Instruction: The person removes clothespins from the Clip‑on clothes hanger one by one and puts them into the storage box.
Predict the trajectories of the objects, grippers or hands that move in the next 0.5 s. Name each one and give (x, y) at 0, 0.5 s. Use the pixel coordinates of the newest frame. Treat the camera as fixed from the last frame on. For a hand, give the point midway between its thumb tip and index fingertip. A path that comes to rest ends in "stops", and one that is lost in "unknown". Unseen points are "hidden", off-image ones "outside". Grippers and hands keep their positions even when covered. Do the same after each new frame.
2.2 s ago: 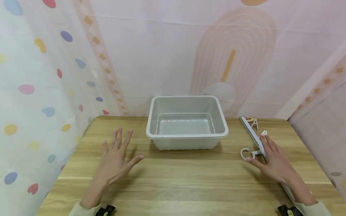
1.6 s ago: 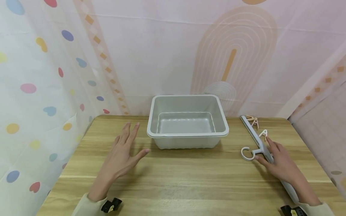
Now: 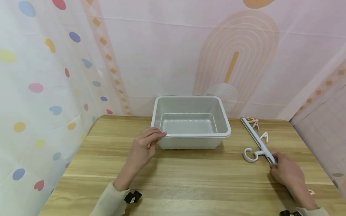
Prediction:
right hand: (263, 158) (269, 153)

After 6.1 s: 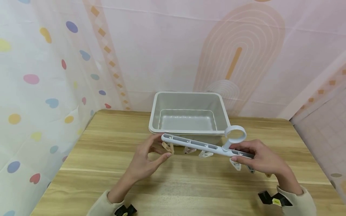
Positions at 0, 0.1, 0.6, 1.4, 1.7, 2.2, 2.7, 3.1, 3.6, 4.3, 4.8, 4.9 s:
pale blue clip-on clothes hanger: (225, 151) (225, 152) (224, 154) (228, 156) (229, 156) (230, 157) (230, 157) (232, 156) stops
orange clothespin: (168, 148) (168, 148) (166, 151) (163, 151) (162, 150) (161, 149) (162, 150) (163, 150) (159, 143) (155, 125) (159, 115) (160, 114)
pale pink clothespin: (190, 150) (190, 151) (189, 154) (192, 156) (193, 157) (193, 158) (193, 158) (196, 157) stops
white clothespin: (206, 154) (205, 155) (205, 157) (210, 159) (210, 160) (211, 161) (210, 161) (214, 160) stops
left hand: (161, 144) (162, 145) (164, 151) (160, 155) (158, 155) (158, 154) (160, 154) (160, 153) (155, 147) (152, 129) (155, 119) (156, 118)
right hand: (222, 154) (222, 154) (221, 156) (225, 158) (226, 159) (227, 161) (227, 162) (230, 161) stops

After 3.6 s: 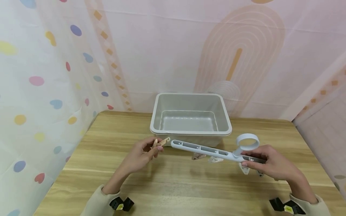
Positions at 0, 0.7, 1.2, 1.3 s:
orange clothespin: (161, 143) (156, 125) (160, 116) (161, 114)
left hand: (156, 147) (153, 129) (156, 120) (157, 118)

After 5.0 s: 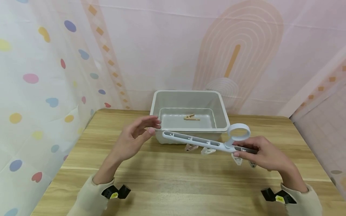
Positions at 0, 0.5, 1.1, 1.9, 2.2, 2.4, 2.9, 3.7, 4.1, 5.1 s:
pale pink clothespin: (191, 147) (189, 145) (188, 144) (185, 147) (185, 148) (184, 148) (181, 147) (177, 148) stops
left hand: (149, 124) (154, 135) (169, 144) (180, 148) (179, 150) (178, 150) (176, 148) (170, 147) (170, 147) (173, 146)

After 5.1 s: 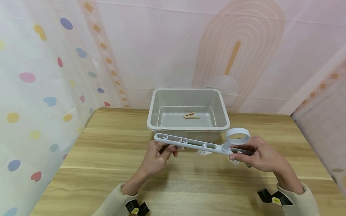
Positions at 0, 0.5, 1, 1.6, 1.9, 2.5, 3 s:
pale pink clothespin: (176, 147) (171, 146) (165, 141) (158, 132) (160, 122) (164, 110) (168, 104)
left hand: (172, 146) (168, 146) (162, 141) (157, 133) (156, 125) (158, 115) (161, 107)

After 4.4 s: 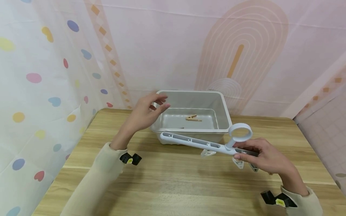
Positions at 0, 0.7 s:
left hand: (161, 102) (158, 111)

